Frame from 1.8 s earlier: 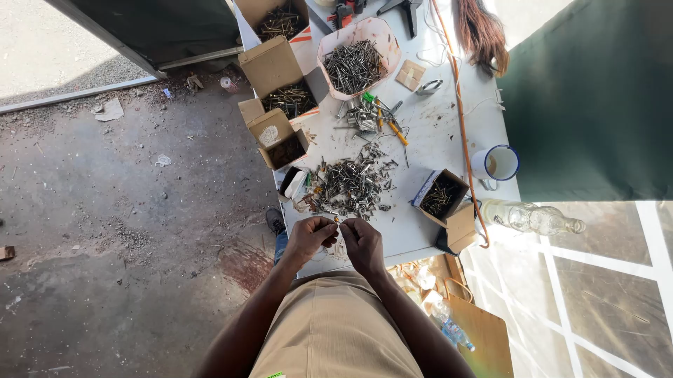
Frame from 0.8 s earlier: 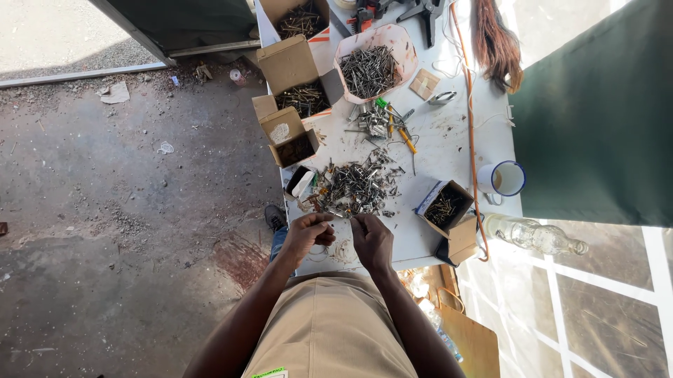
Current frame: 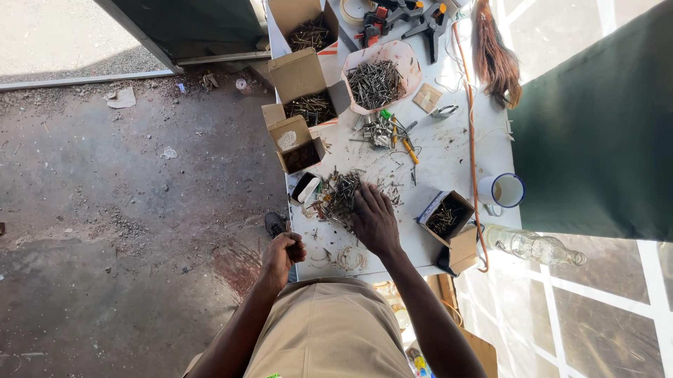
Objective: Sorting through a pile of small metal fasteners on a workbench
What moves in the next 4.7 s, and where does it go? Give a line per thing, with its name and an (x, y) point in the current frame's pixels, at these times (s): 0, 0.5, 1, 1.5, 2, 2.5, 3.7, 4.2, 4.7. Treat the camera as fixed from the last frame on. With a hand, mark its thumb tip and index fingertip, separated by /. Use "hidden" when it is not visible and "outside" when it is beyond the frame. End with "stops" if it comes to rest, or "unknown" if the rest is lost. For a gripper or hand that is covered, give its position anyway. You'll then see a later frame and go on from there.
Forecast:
pile of mixed metal fasteners: (342, 197) (358, 201) (357, 212) stops
left hand: (293, 241)/(300, 238) (310, 240)/(313, 234) (318, 237)/(318, 234) (303, 236)/(302, 233) (356, 270)/(361, 268) (367, 258)/(368, 259) (315, 220)/(313, 221) stops
right hand: (350, 214)/(354, 192) (324, 224)/(324, 197) (351, 200)/(352, 201) (352, 182)/(358, 183) (380, 184)/(384, 173) (390, 235)/(386, 244) (374, 208)/(373, 199) (368, 212)/(371, 205) (359, 204)/(366, 204)

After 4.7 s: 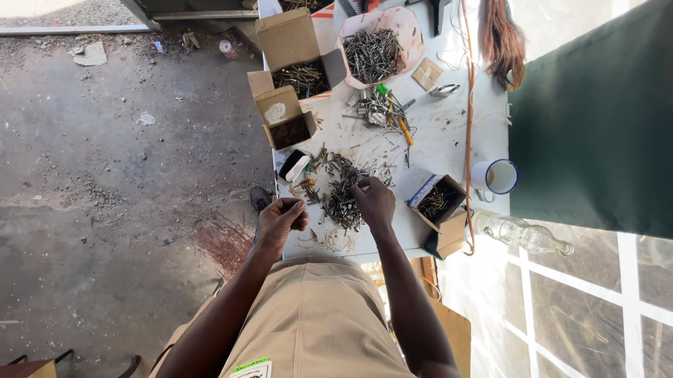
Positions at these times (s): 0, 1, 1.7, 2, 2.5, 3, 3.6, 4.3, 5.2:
left hand: (303, 203)/(303, 203) (302, 204)/(303, 203) (348, 212)/(344, 201) (338, 190)/(336, 185) (362, 217)/(359, 216) (365, 212)/(362, 208) (354, 200)/(356, 193) (345, 200)/(344, 193) (334, 197)/(330, 197)
right hand: (352, 187)/(359, 187) (368, 195)/(370, 193) (373, 192)/(377, 193) (374, 198)/(381, 198) (399, 201)/(394, 204) (388, 204)/(376, 214) (393, 115)/(394, 111) (369, 210)/(376, 213) (365, 206)/(367, 201)

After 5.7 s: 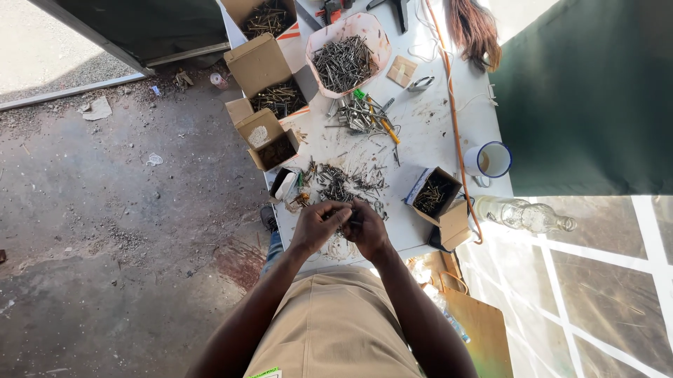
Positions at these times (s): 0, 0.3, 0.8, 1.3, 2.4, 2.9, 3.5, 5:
pile of mixed metal fasteners: (341, 186) (341, 186) (341, 186) (328, 210) (341, 202) (341, 202) (341, 202) (349, 200)
yellow-handled screwdriver: (391, 132) (391, 132) (391, 132) (391, 132) (389, 131) (377, 149) (394, 139) (404, 140)
left hand: (349, 210)/(349, 207) (310, 210)/(317, 205) (311, 224)/(308, 219) (291, 215)/(291, 211) (287, 220)/(284, 218) (289, 219)/(285, 216) (290, 223)/(289, 220) (304, 206)/(302, 203)
right hand: (355, 201)/(346, 209) (358, 148)/(362, 152) (332, 152)/(331, 145) (311, 194)/(307, 186) (393, 117)/(394, 111) (360, 178)/(361, 171) (392, 153)/(394, 150) (299, 197)/(293, 180)

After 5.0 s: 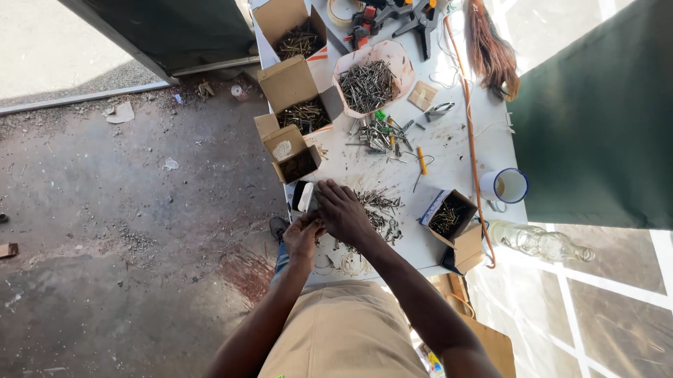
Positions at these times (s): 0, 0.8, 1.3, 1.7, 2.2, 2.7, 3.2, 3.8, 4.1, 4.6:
left hand: (320, 219)/(318, 216) (301, 235)/(302, 235) (306, 237)/(300, 258) (332, 226)/(325, 243) (344, 220)/(342, 210) (347, 212)/(348, 211) (329, 221)/(330, 223) (335, 224)/(337, 227) (332, 221)/(333, 223) (332, 229)/(333, 231)
right hand: (318, 210)/(314, 193) (358, 229)/(360, 208) (355, 226)/(358, 206) (360, 230)/(362, 219) (362, 230)/(369, 226) (363, 221)/(364, 218) (386, 153)/(391, 150) (377, 208)/(383, 205) (377, 209)/(380, 208) (394, 144)/(396, 141)

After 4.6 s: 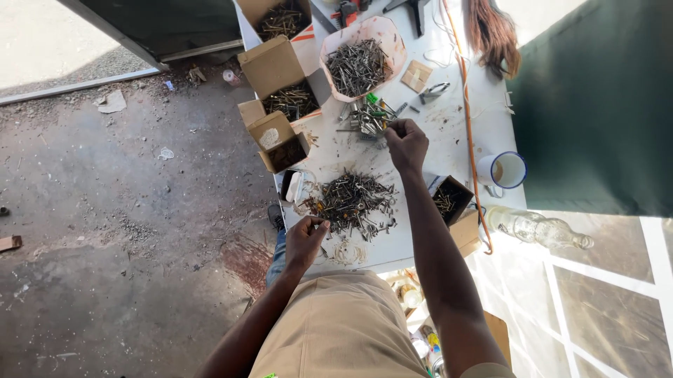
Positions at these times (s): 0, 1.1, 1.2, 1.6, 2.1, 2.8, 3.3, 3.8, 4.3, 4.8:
handful of brass screws: hidden hidden hidden hidden hidden hidden (329, 218) (333, 218) (333, 219) (317, 224)
left hand: (324, 220)/(326, 223) (337, 221)/(337, 223) (337, 223)/(337, 225) (326, 219)/(328, 221) (350, 181)/(350, 180) (345, 187)/(347, 185) (329, 205)/(332, 205) (335, 202)/(337, 201) (328, 199)/(341, 208) (311, 206)/(324, 212)
right hand: (387, 131)/(389, 128) (358, 196)/(363, 194) (358, 183)/(365, 181) (360, 185)/(364, 184) (367, 206)/(373, 199) (362, 200)/(367, 198) (366, 203)/(367, 203) (341, 216)/(342, 215) (354, 202)/(354, 202) (362, 183)/(361, 177)

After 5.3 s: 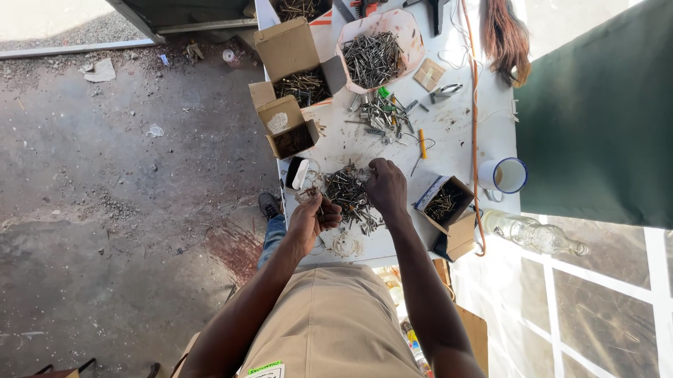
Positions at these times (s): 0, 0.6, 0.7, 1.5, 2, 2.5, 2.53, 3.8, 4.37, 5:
left hand: (320, 195)/(331, 202) (325, 190)/(339, 190) (325, 190)/(339, 190) (325, 191)/(338, 191) (323, 193)/(336, 193) (320, 196)/(333, 197) (320, 196)/(333, 197) (309, 197)/(324, 196) stops
right hand: (374, 176)/(371, 167) (356, 186)/(356, 176) (354, 182)/(356, 172) (366, 187)/(365, 183) (360, 187)/(360, 176) (378, 185)/(376, 178) (377, 185)/(375, 179) (359, 205)/(359, 198) (366, 194)/(364, 193) (355, 194)/(364, 198)

